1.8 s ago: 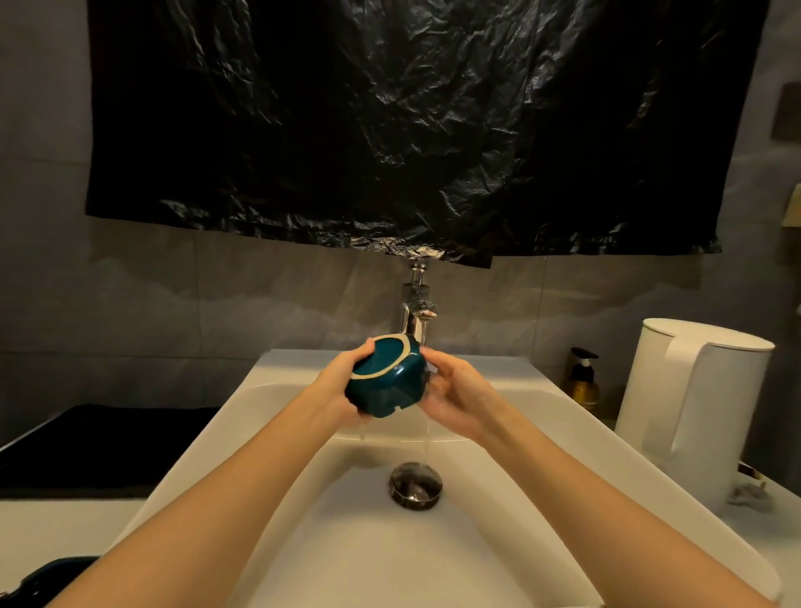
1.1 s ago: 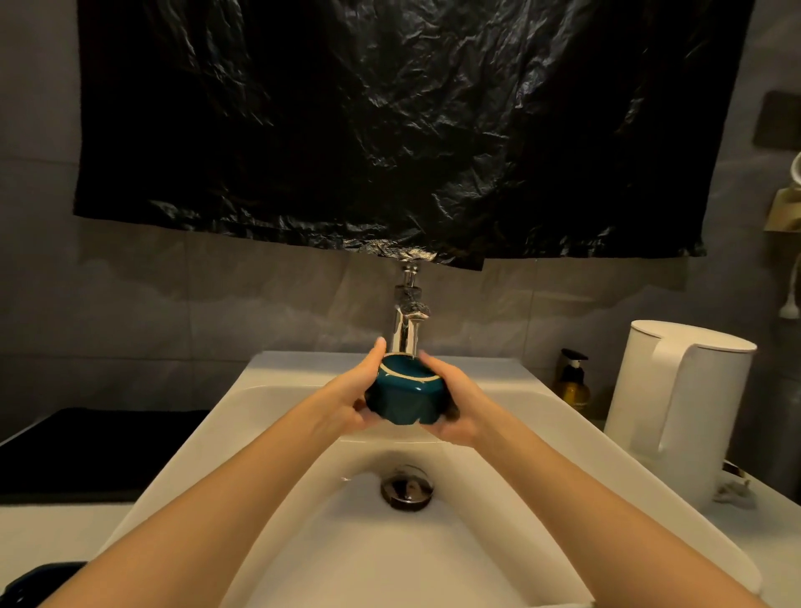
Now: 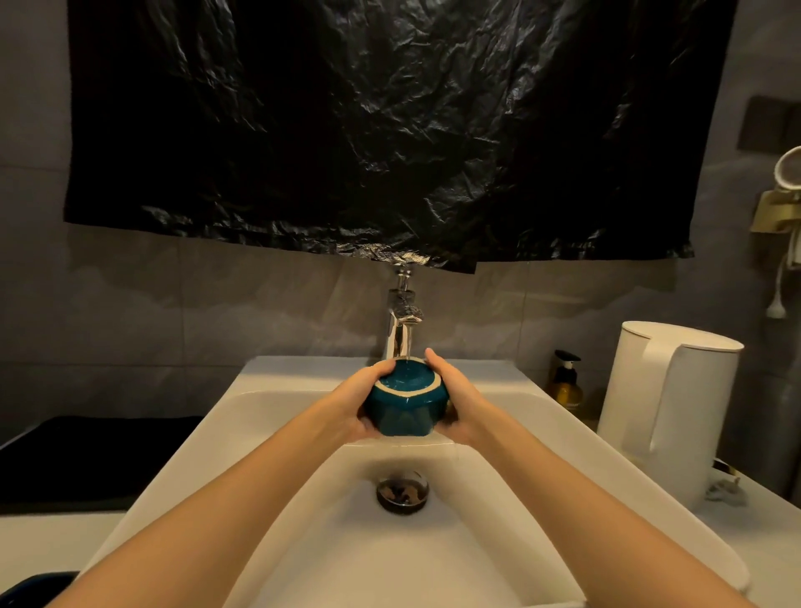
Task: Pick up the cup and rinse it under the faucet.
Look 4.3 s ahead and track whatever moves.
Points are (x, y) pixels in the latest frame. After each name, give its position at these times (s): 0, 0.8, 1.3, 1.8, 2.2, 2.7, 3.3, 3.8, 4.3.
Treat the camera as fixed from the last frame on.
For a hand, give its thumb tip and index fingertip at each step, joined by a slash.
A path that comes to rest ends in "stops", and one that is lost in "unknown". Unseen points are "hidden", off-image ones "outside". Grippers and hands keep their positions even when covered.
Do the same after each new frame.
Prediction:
teal faceted ceramic cup: (405, 397) (393, 403) (377, 387) (407, 379) (385, 400) (384, 396) (383, 383) (383, 393) (400, 398)
left hand: (402, 368)/(407, 384) (395, 364)/(398, 386) (370, 358)/(374, 379) (386, 338)/(400, 358) (389, 336)/(391, 349) (376, 335)/(385, 350) (381, 328)/(387, 355) (387, 343)/(388, 368) (402, 340)/(408, 363)
right hand: (421, 353)/(401, 373) (408, 361)/(387, 379) (395, 356)/(380, 360) (420, 361)/(409, 369) (397, 399)/(386, 398) (397, 390)/(382, 375) (373, 401)/(381, 351) (369, 404)/(379, 355) (381, 413)/(410, 358)

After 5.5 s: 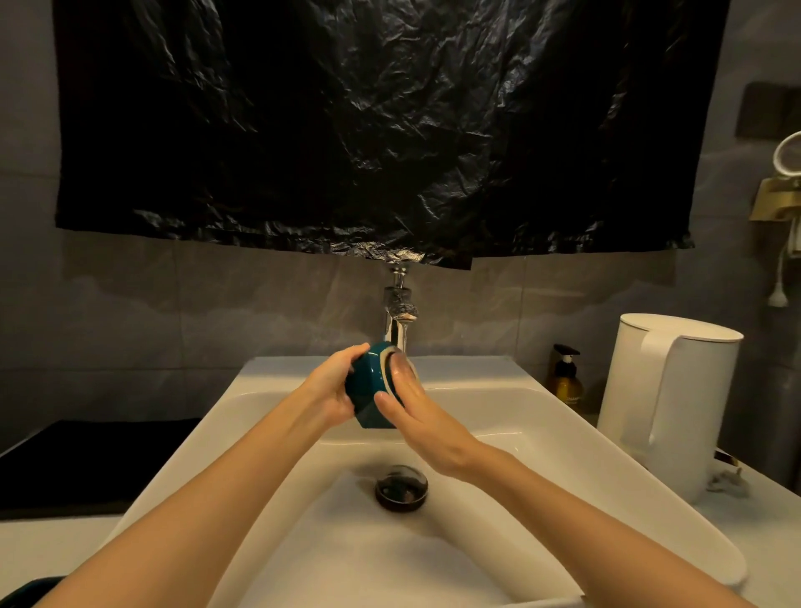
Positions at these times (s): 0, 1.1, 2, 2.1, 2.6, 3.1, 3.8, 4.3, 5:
teal faceted ceramic cup: (377, 384) (416, 393) (399, 405) (394, 402) (390, 393) (397, 401) (416, 422) (440, 373) (444, 372)
left hand: (374, 349)/(383, 362) (435, 384)/(430, 382) (389, 412)/(385, 407) (383, 408)/(377, 402) (370, 392)/(368, 390) (382, 395)/(378, 393) (400, 419)/(397, 407) (425, 403)/(425, 351) (422, 396)/(425, 341)
right hand: (373, 391)/(384, 346) (445, 360)/(430, 380) (418, 374)/(403, 381) (425, 362)/(411, 363) (401, 276)/(387, 253) (443, 319)/(427, 315) (441, 405)/(438, 403) (460, 380)/(464, 342) (451, 381)/(466, 334)

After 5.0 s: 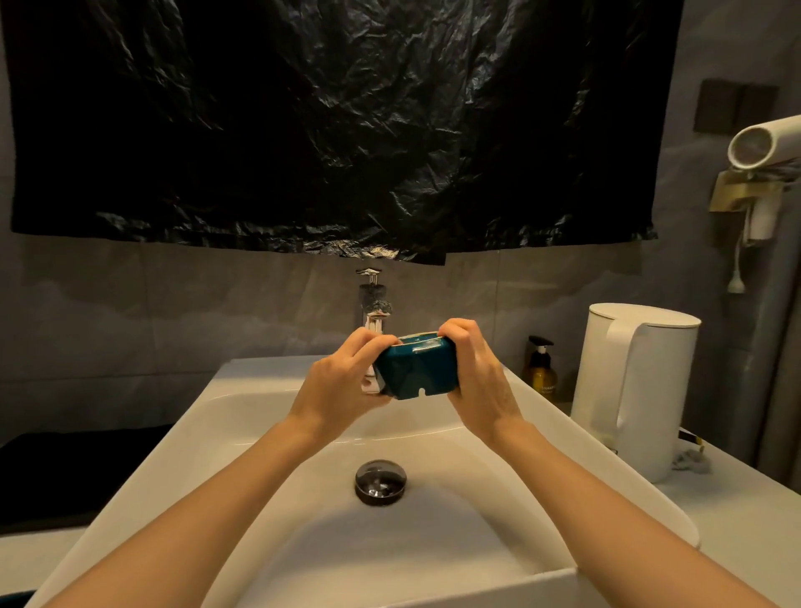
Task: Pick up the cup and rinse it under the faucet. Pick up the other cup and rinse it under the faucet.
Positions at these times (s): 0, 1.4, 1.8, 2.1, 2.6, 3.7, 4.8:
teal faceted ceramic cup: (418, 366) (116, 437) outside outside outside outside hidden
teal faceted ceramic cup: (15, 600) (15, 600) (15, 600) (15, 600) (15, 600) outside (345, 431)
left hand: (397, 391)/(397, 337) (85, 420)/(89, 423) outside unknown
right hand: (425, 375)/(437, 328) (112, 510)/(120, 470) outside unknown

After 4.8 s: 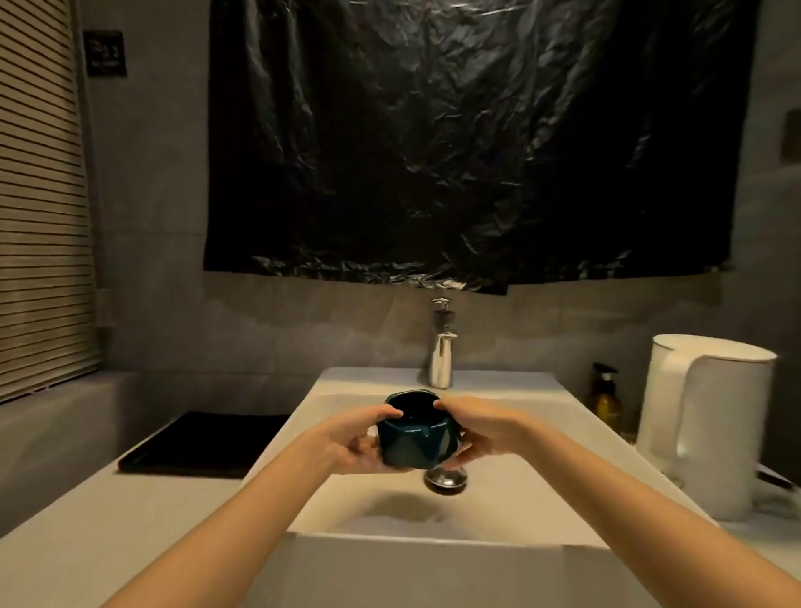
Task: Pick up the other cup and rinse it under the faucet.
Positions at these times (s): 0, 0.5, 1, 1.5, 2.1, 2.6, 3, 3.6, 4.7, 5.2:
teal faceted ceramic cup: (417, 430) (464, 422) (461, 394) (463, 419) (446, 401) (449, 397) (451, 401) (438, 405) (431, 409) (421, 376)
left hand: (410, 421)/(406, 431) (444, 422)/(444, 397) (451, 411)/(450, 369) (447, 391)/(457, 389) (423, 383)/(428, 382) (423, 378)/(429, 377) (424, 379)/(429, 380) (416, 381)/(422, 384) (419, 379)/(417, 368) (427, 386)/(424, 346)
right hand: (431, 407)/(425, 422) (479, 407)/(465, 384) (480, 399)/(467, 359) (474, 387)/(472, 393) (441, 308)/(440, 287) (444, 288)/(445, 294) (446, 292)/(444, 285) (464, 346)/(450, 348) (444, 432)/(436, 429) (468, 401)/(450, 398)

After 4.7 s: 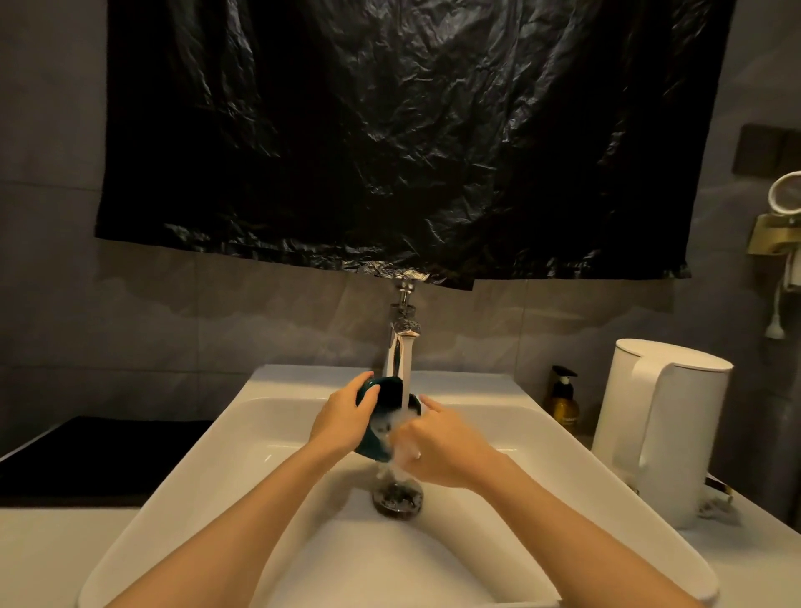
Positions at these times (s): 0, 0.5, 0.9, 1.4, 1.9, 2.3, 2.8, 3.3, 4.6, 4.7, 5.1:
teal faceted ceramic cup: (386, 417) (377, 379) (389, 420) (396, 425) (390, 422) (391, 421) (394, 426) (394, 426) (383, 411) (382, 413) (395, 419)
left hand: (373, 382)/(371, 369) (383, 392)/(381, 345) (372, 382)/(381, 378) (380, 386)/(392, 386) (376, 383)/(376, 374) (379, 381)/(378, 368) (383, 384)/(394, 380) (383, 384)/(395, 382) (371, 373)/(369, 360) (369, 373)/(366, 360) (388, 378)/(388, 362)
right hand: (400, 446)/(391, 441) (429, 409)/(409, 404) (395, 473)/(369, 421) (392, 458)/(379, 420) (397, 448)/(383, 432) (397, 463)/(383, 455) (392, 466)/(372, 425) (391, 459)/(376, 417) (404, 427)/(397, 432) (399, 417)/(394, 397) (414, 417)/(406, 414)

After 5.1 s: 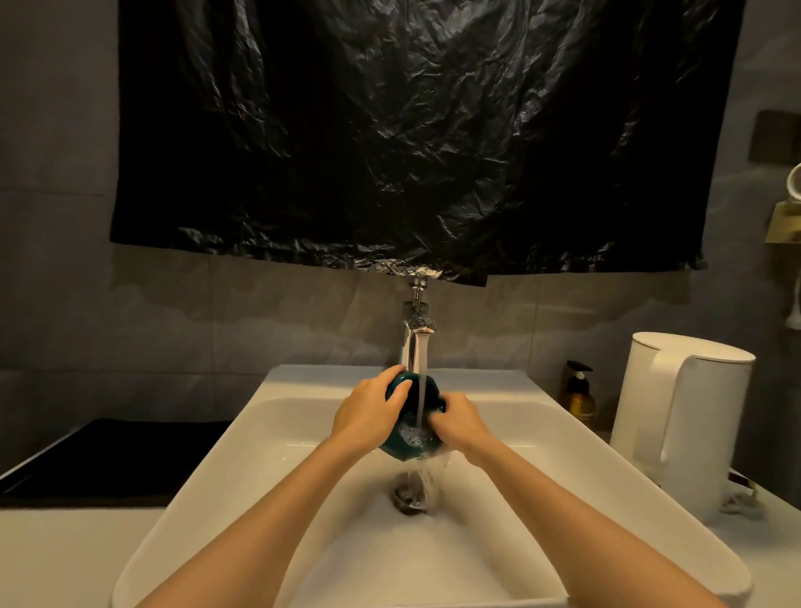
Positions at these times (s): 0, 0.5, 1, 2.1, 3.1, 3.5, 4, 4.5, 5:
teal faceted ceramic cup: (412, 416) (404, 414) (395, 422) (417, 425) (435, 445) (437, 428) (407, 426) (409, 422) (384, 390)
left hand: (404, 376)/(403, 360) (404, 386)/(390, 364) (392, 389)/(397, 367) (401, 417)/(402, 398) (418, 411)/(424, 412) (411, 418)/(418, 404) (399, 396)/(393, 399) (402, 385)/(410, 377) (384, 376)/(383, 340)
right hand: (431, 414)/(422, 412) (412, 418)/(413, 412) (421, 412)/(420, 421) (438, 407)/(430, 412) (450, 412)/(451, 420) (460, 411)/(455, 421) (429, 428)/(424, 419) (432, 408)/(423, 401) (416, 412)/(410, 388)

